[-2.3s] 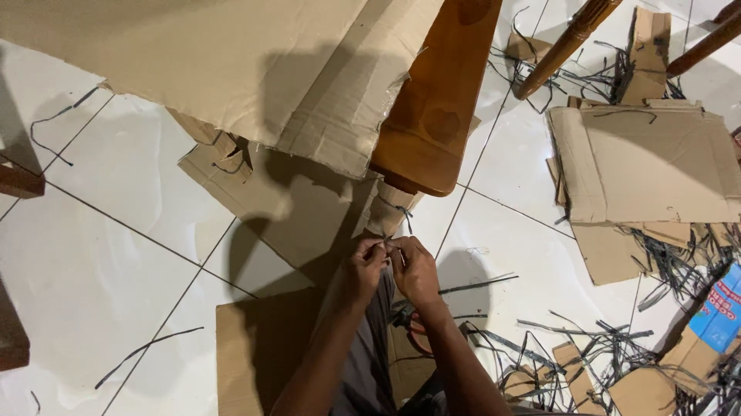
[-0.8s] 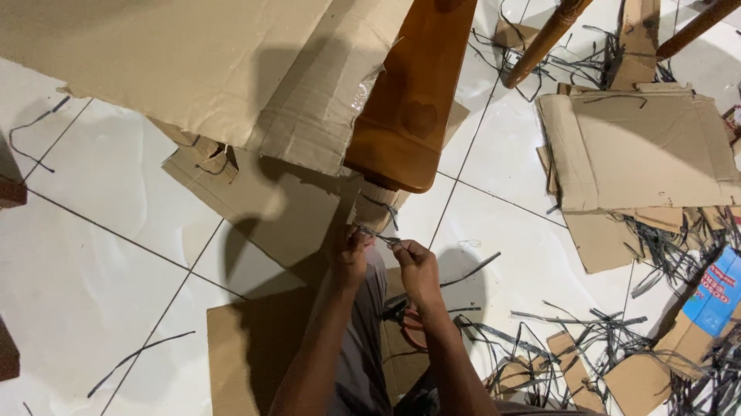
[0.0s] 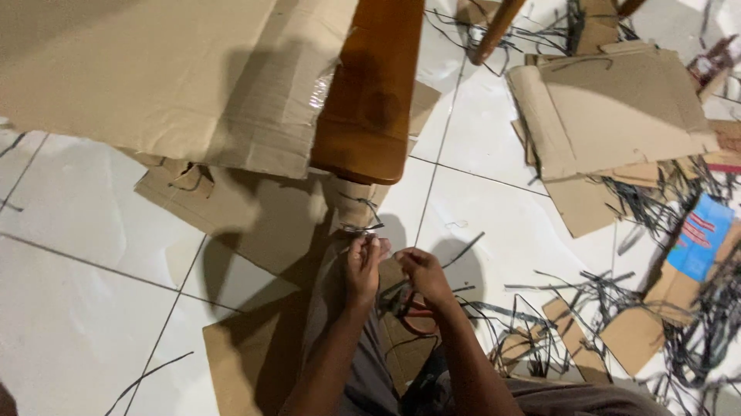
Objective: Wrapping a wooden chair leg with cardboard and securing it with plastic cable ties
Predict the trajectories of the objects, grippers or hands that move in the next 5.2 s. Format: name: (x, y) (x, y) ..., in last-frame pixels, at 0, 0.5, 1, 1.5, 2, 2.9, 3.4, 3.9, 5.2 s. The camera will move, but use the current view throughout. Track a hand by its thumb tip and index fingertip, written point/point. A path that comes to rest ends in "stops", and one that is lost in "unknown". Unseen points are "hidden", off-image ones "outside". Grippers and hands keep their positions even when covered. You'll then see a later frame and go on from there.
red-handled scissors: (413, 312) (413, 305) (416, 309) (425, 280) (405, 274) (398, 267) (426, 270) (443, 269) (452, 251)
black plastic tie: (366, 233) (369, 233) (371, 234) (361, 238) (355, 236) (353, 225) stops
black plastic tie: (452, 261) (452, 261) (452, 261) (410, 266) (398, 267) (401, 259) (403, 202) stops
left hand: (375, 240)/(377, 237) (380, 243)/(386, 241) (379, 247)/(385, 243) (363, 256)/(368, 253) (351, 259)/(356, 252) (349, 260)/(353, 257) (395, 271)/(401, 260) (454, 288)/(459, 285) unknown
right hand: (398, 257)/(394, 260) (417, 315)/(418, 292) (428, 316)/(439, 305) (437, 292)/(426, 281) (422, 281)/(410, 276) (411, 271)/(401, 268) (434, 283)/(435, 276) (448, 287)/(452, 276) (497, 244)/(493, 259)

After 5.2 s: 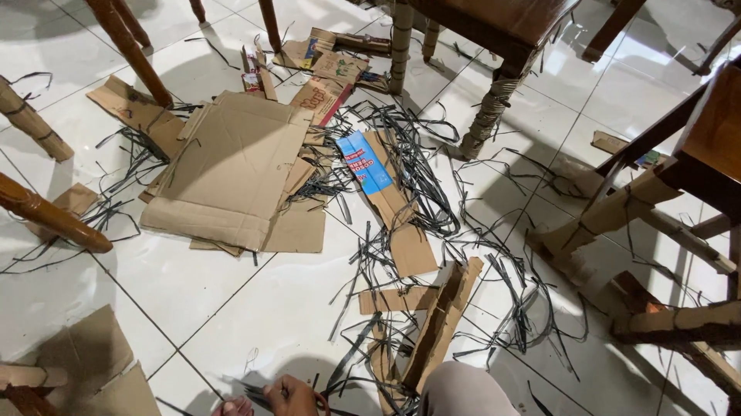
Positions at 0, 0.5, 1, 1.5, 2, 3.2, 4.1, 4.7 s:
red-handled scissors: (272, 399) outside stops
black plastic tie: (179, 409) (179, 409) (179, 409) outside outside outside outside outside

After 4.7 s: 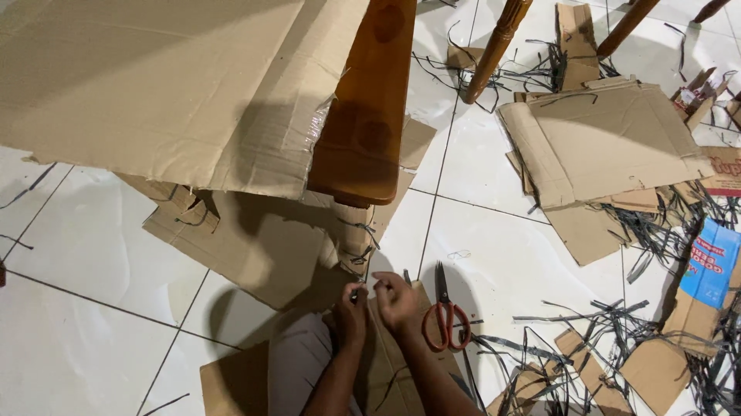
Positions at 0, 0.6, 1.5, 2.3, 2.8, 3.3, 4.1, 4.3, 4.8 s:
black plastic tie: (364, 281) (359, 285) (378, 289) (380, 282) (364, 275) (359, 282) stops
left hand: (359, 292)/(364, 290) (358, 291)/(358, 289) (358, 272)/(364, 287) (360, 274)/(365, 287) (363, 274)/(363, 276) (353, 283)/(356, 292) (357, 269)/(360, 273) (355, 272)/(359, 276) (350, 281)/(354, 286)
right hand: (381, 285)/(375, 275) (365, 289)/(371, 299) (414, 313)/(417, 319) (464, 308)/(466, 315) (369, 278)/(370, 268) (359, 282)/(360, 285) (365, 272)/(363, 280) (359, 276)/(360, 279) (361, 279)/(361, 285)

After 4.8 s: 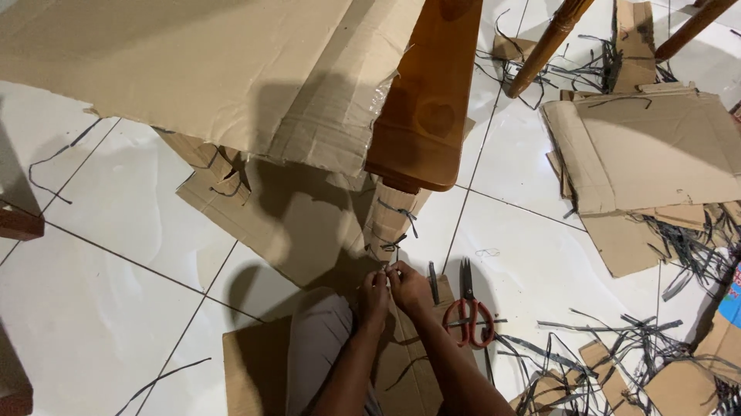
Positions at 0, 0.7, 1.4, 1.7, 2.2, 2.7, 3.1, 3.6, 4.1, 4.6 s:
black plastic tie: (387, 268) (392, 263) (396, 259) (391, 261) (388, 263) (402, 260) (395, 255) (394, 261) stops
left hand: (378, 269)/(380, 275) (359, 263)/(355, 260) (353, 248)/(360, 249) (355, 257)/(361, 255) (365, 266)/(368, 256) (373, 253)/(378, 266) (377, 263)/(373, 269) (386, 268)/(384, 272) (389, 270)/(390, 267) (383, 259)/(389, 264)
right hand: (390, 268)/(389, 274) (410, 249)/(412, 249) (431, 248)/(426, 256) (423, 221)/(421, 234) (406, 226)/(413, 224) (418, 249)/(418, 253) (418, 253)/(419, 234) (404, 260)/(402, 262) (397, 265)/(396, 258) (396, 263)/(394, 260)

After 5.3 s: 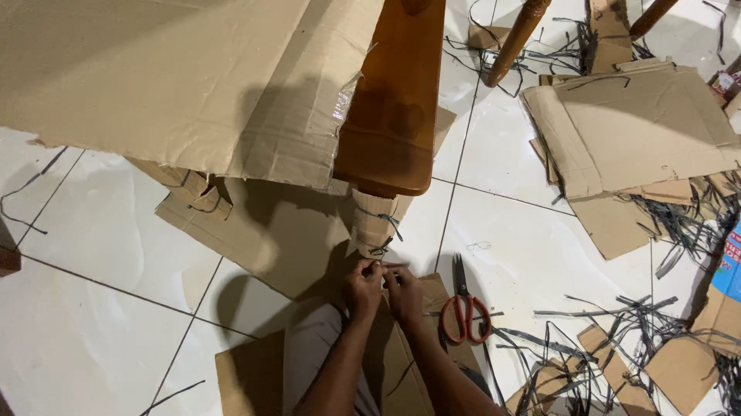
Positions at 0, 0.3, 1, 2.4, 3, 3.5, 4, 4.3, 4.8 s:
left hand: (376, 264)/(375, 265) (380, 263)/(375, 265) (375, 270)/(377, 265) (375, 265)/(375, 270) (379, 263)/(378, 266) (380, 261)/(383, 261) (381, 264)/(377, 273) (379, 258)/(380, 270) (389, 268)/(390, 277)
right hand: (386, 268)/(384, 267) (386, 264)/(389, 267) (385, 264)/(382, 265) (399, 256)/(400, 253) (400, 257)/(400, 260) (394, 259)/(394, 278) (402, 227)/(410, 226) (398, 224)/(409, 223) (419, 250)/(423, 255)

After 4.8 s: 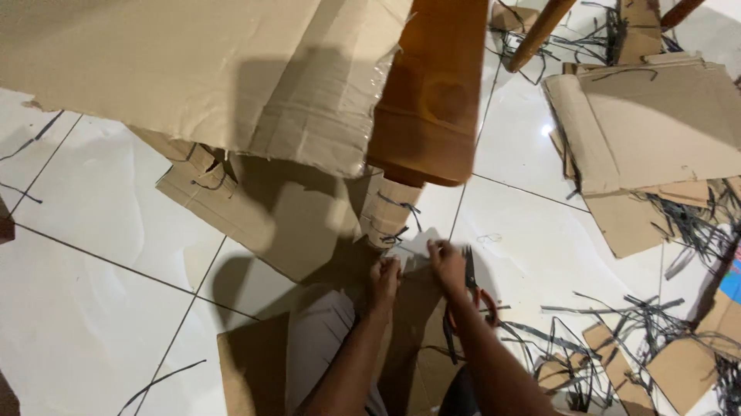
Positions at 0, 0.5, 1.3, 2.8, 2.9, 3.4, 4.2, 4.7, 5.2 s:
red-handled scissors: (476, 292) (475, 294) (445, 284) (423, 297) (422, 296) (418, 293) stops
black plastic tie: (404, 251) (389, 256) stops
left hand: (397, 258)/(397, 268) (387, 263)/(390, 256) (387, 268)/(387, 266) (385, 270)/(387, 273) (385, 270)/(386, 273) (383, 270)/(384, 274) (382, 269)/(382, 277) stops
right hand: (428, 242)/(431, 246) (455, 288)/(460, 287) (442, 294)/(453, 290) (419, 298)/(420, 296) (418, 296)/(420, 296) (419, 294)/(419, 294) (413, 287)/(413, 286) stops

